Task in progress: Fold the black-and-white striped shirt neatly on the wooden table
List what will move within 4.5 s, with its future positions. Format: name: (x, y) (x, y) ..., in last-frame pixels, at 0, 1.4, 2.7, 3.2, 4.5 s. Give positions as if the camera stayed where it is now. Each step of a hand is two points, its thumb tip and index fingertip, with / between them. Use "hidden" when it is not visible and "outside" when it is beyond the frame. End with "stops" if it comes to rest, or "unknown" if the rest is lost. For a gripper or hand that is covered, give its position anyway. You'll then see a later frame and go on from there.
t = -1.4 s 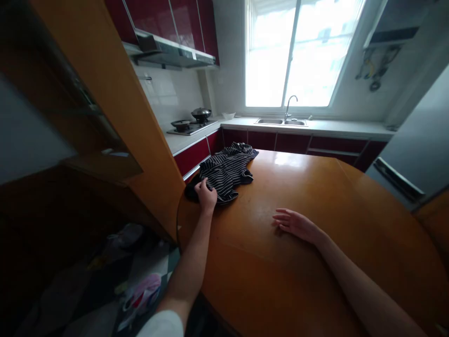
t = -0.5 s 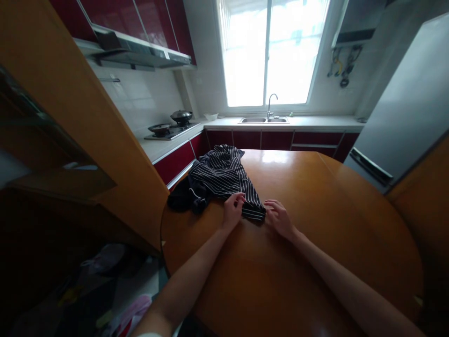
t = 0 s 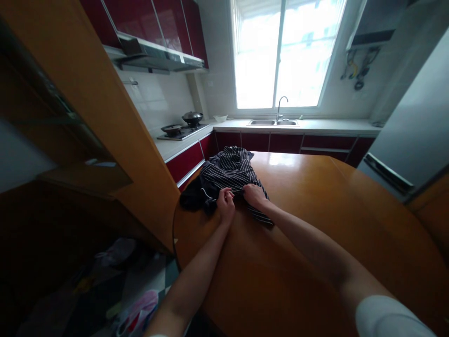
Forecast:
black-and-white striped shirt: (233, 175) (290, 189) (334, 183) (327, 192) (318, 191)
left hand: (228, 193)/(231, 190) (248, 202)/(251, 201) (265, 209)/(266, 202) (295, 222)/(298, 212) (286, 194)/(294, 191)
right hand: (244, 192)/(243, 194) (314, 203)/(318, 200) (392, 217)/(406, 208) (375, 228)/(381, 219) (363, 220)/(365, 216)

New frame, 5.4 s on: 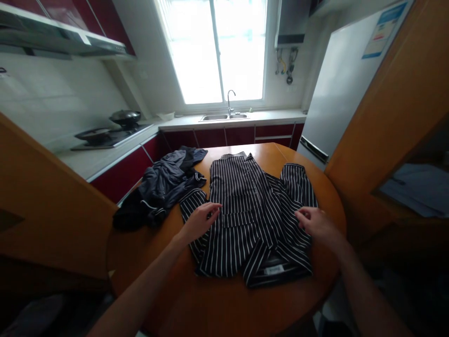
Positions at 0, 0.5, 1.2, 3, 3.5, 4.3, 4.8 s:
black-and-white striped shirt: (250, 213) (248, 211) (244, 228) (250, 228) (249, 220) stops
left hand: (218, 212)/(223, 209) (214, 203)/(215, 194) (179, 234)/(181, 229) (228, 200)/(229, 193) stops
right hand: (294, 214)/(293, 218) (290, 204)/(288, 198) (303, 218)/(300, 219) (269, 170)/(271, 166) (275, 143)/(275, 143) (267, 154)/(264, 150) (276, 158)/(275, 154)

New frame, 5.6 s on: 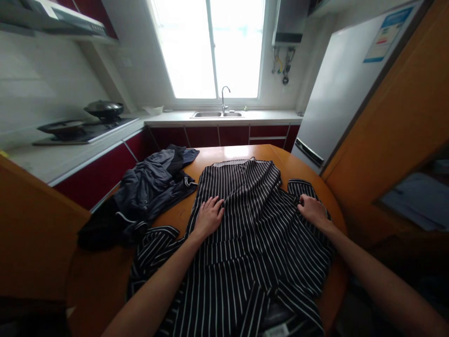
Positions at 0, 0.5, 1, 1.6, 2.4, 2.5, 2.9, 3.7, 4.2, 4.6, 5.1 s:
left hand: (222, 209)/(224, 201) (217, 200)/(218, 195) (206, 168)/(205, 171) (208, 162)/(210, 161) (227, 177)/(226, 171) (229, 178)/(227, 173) (225, 176)/(224, 171) (163, 190)/(170, 185) (195, 183)/(198, 176) (202, 172)/(197, 171) (195, 169)/(191, 165)
right hand: (300, 205)/(300, 204) (294, 200)/(296, 197) (253, 193)/(248, 189) (253, 191)/(249, 190) (249, 193)/(248, 186) (248, 193)/(250, 185) (251, 192)/(255, 185) (269, 188)/(271, 183) (269, 187)/(271, 182) (271, 168)/(273, 165) (269, 162)/(271, 159)

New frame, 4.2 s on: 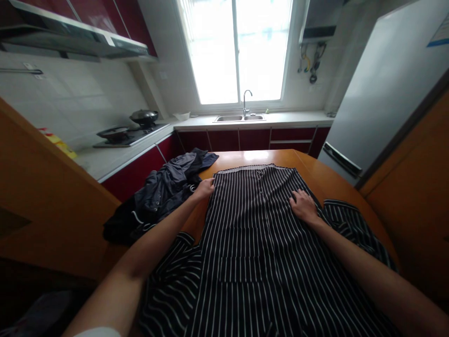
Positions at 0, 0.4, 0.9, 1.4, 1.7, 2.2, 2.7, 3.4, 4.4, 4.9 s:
black-and-white striped shirt: (267, 248) (265, 251) (261, 248) (261, 245) (263, 244) (260, 244) (260, 245) (258, 244) (262, 239) (262, 239)
left hand: (213, 187)/(216, 179) (221, 176)/(216, 175) (214, 172)/(211, 168) (249, 170)/(250, 166) (251, 165)/(250, 164) (251, 161)/(251, 161) (256, 163)/(256, 164) (258, 162)/(259, 159) (240, 172)/(238, 167) (231, 172)/(228, 167)
right hand: (291, 197)/(294, 191) (295, 175)/(296, 172) (292, 168)/(294, 165) (260, 171)/(259, 167) (260, 172)/(259, 169) (260, 170)/(260, 170) (266, 170)/(265, 169) (264, 170)/(264, 169) (271, 169)/(272, 163) (275, 170)/(277, 164)

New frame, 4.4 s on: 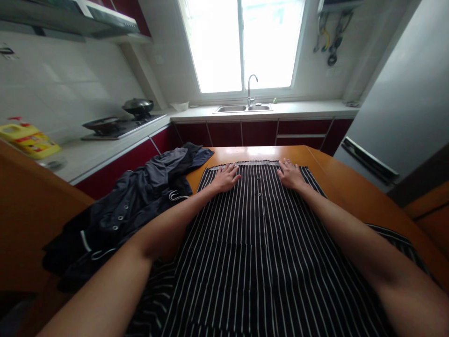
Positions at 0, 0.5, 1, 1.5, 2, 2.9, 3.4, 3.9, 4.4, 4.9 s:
black-and-white striped shirt: (261, 255) (261, 255) (261, 255) (268, 254) (272, 264) (270, 283) (268, 301) outside outside outside
left hand: (238, 175)/(237, 167) (226, 174)/(223, 167) (223, 221)/(226, 208) (168, 261)/(163, 265) (99, 293)/(111, 278) (60, 298)/(68, 273) outside/(49, 321) outside outside outside
right hand: (278, 171)/(279, 163) (283, 173)/(285, 166) (280, 217)/(280, 203) (261, 252)/(261, 232) (262, 255)/(263, 234) (265, 253)/(265, 235) (264, 254)/(264, 235) outside outside outside

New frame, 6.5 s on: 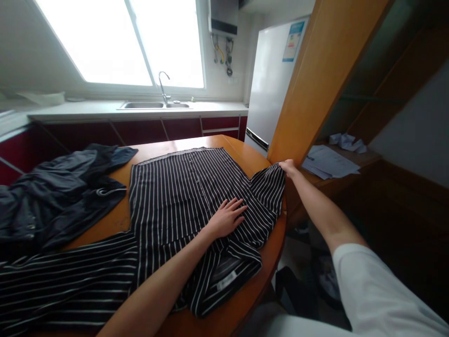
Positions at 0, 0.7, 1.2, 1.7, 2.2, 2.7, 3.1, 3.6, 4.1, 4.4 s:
left hand: (244, 218)/(248, 208) (217, 188)/(217, 183) (219, 200)/(216, 183) (214, 197)/(215, 187) (210, 198)/(214, 188) (204, 200)/(209, 190) (202, 198)/(206, 190) (200, 198)/(204, 191) (198, 197)/(203, 191) (193, 195)/(194, 185)
right hand: (279, 165)/(280, 164) (233, 176)/(234, 175) (247, 177)/(245, 180) (247, 178)/(246, 181) (247, 179)/(248, 182) (249, 175)/(247, 181) (259, 171)/(253, 171) (251, 181)/(247, 179) (250, 177)/(246, 175) (247, 180)/(246, 175)

